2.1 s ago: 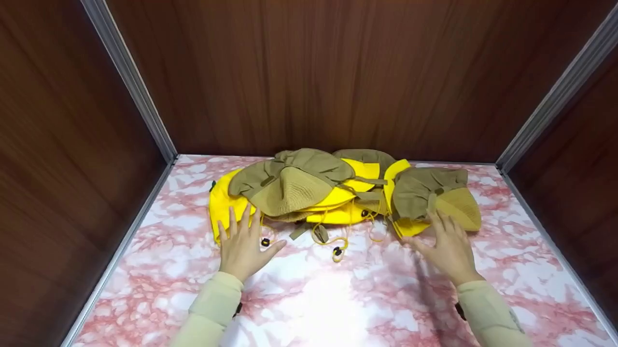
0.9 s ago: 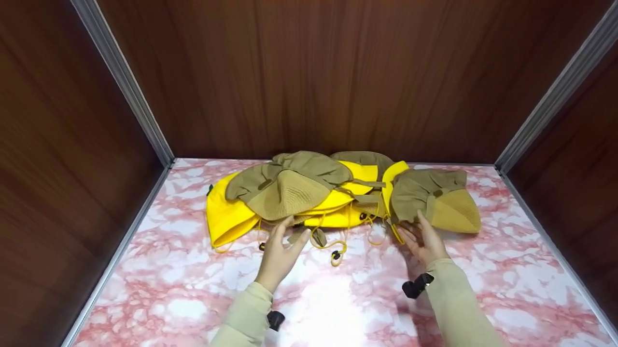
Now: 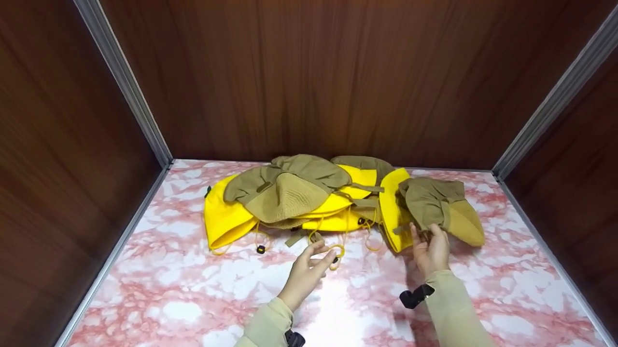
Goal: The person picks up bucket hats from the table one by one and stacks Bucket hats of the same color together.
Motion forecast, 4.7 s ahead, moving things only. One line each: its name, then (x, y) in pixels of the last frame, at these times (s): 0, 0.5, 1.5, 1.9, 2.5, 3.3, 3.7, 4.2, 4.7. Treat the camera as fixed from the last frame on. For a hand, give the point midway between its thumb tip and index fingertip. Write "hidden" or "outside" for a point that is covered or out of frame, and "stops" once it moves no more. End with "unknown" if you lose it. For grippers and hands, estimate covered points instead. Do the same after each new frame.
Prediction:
khaki bucket hat with woven crown: (441, 208) (435, 215) (372, 234) (366, 232) (359, 227) (352, 238) (348, 245) (348, 249) (338, 244)
left hand: (334, 242) (348, 245) (344, 223) (339, 233) (341, 240) (322, 233) (312, 233) (307, 232) (299, 237)
right hand: (431, 220) (428, 231) (385, 275) (389, 277) (402, 247) (394, 250) (391, 250) (395, 253) (402, 248)

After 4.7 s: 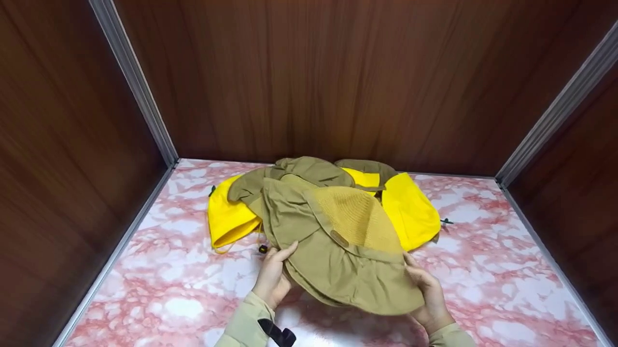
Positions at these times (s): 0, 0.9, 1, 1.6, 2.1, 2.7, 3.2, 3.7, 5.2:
khaki bucket hat with woven crown: (340, 245) (335, 241) (335, 246) (329, 270) (309, 281) (285, 292) (273, 294) stops
left hand: (301, 237) (305, 246) (296, 240) (265, 242) (243, 260) (221, 271) (207, 277) (207, 276) (244, 245)
right hand: (404, 251) (398, 250) (399, 252) (393, 262) (375, 271) (356, 283) (343, 286) (341, 292) (346, 297)

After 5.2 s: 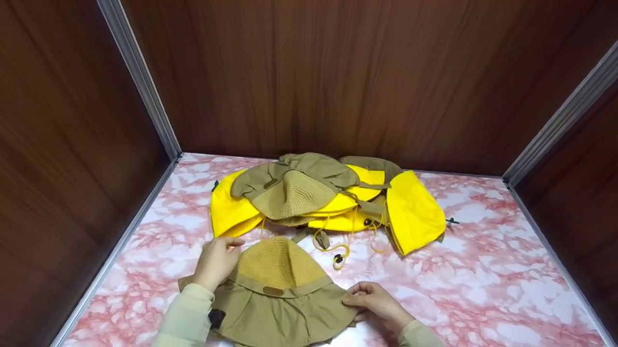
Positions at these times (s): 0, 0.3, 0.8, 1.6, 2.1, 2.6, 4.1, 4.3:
khaki bucket hat with woven crown: (273, 293) (274, 293) (274, 293) (262, 305) stops
khaki bucket hat with woven crown: (293, 187) (293, 187) (293, 187) (291, 188) (292, 190) (305, 199) (344, 245) (351, 240)
left hand: (247, 241) (270, 229) (283, 221) (286, 209) (290, 210) (289, 215) (304, 200) (309, 208)
right hand: (349, 295) (348, 296) (349, 294) (349, 295) (349, 295) (348, 293) (381, 239) (386, 235)

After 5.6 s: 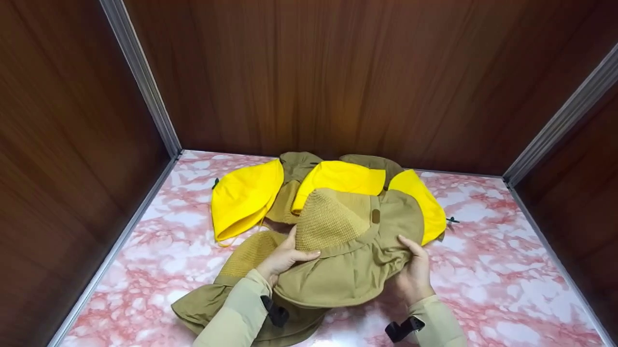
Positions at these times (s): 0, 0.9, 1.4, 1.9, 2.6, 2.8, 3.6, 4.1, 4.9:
khaki bucket hat with woven crown: (350, 247) (342, 238) (342, 231) (330, 228) (304, 247) (296, 256) (266, 287) (265, 286) (260, 282)
right hand: (401, 230) (399, 238) (393, 241) (392, 238) (386, 235) (383, 238) (346, 265) (339, 269) (338, 267)

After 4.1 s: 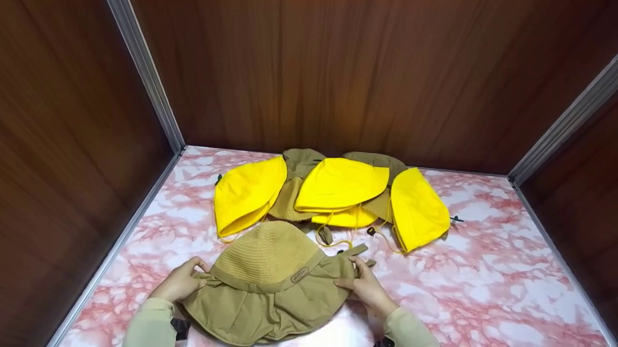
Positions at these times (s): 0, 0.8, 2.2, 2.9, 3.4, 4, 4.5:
khaki bucket hat with woven crown: (267, 282) (263, 278) (253, 272) stops
yellow bucket hat with green sprout: (419, 208) (419, 208) (419, 208) (423, 205) (426, 207) (426, 212) (412, 223)
left hand: (211, 274) (201, 265) (242, 230) (333, 224) (366, 226) (371, 234) (370, 233)
right hand: (342, 267) (340, 264) (430, 244) (417, 230) (419, 228) (429, 228) (416, 242)

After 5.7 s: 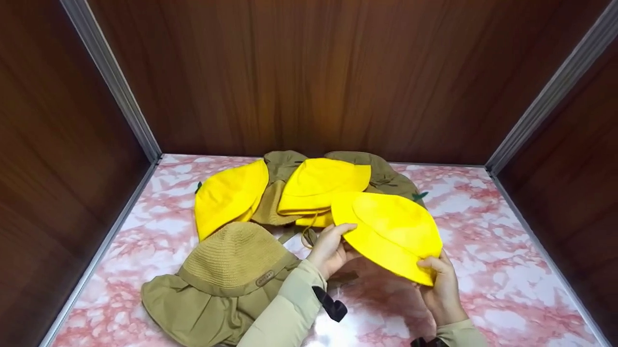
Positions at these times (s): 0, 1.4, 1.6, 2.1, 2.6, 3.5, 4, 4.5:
yellow bucket hat with green sprout: (391, 234) (399, 250) (403, 259) (405, 266) (405, 273) (400, 278) (397, 281) (396, 284)
left hand: (363, 218) (354, 235) (356, 245) (357, 256) (355, 266) stops
right hand: (425, 248) (457, 249) (460, 256) (464, 262) (464, 264) (449, 270) (446, 273) (447, 277)

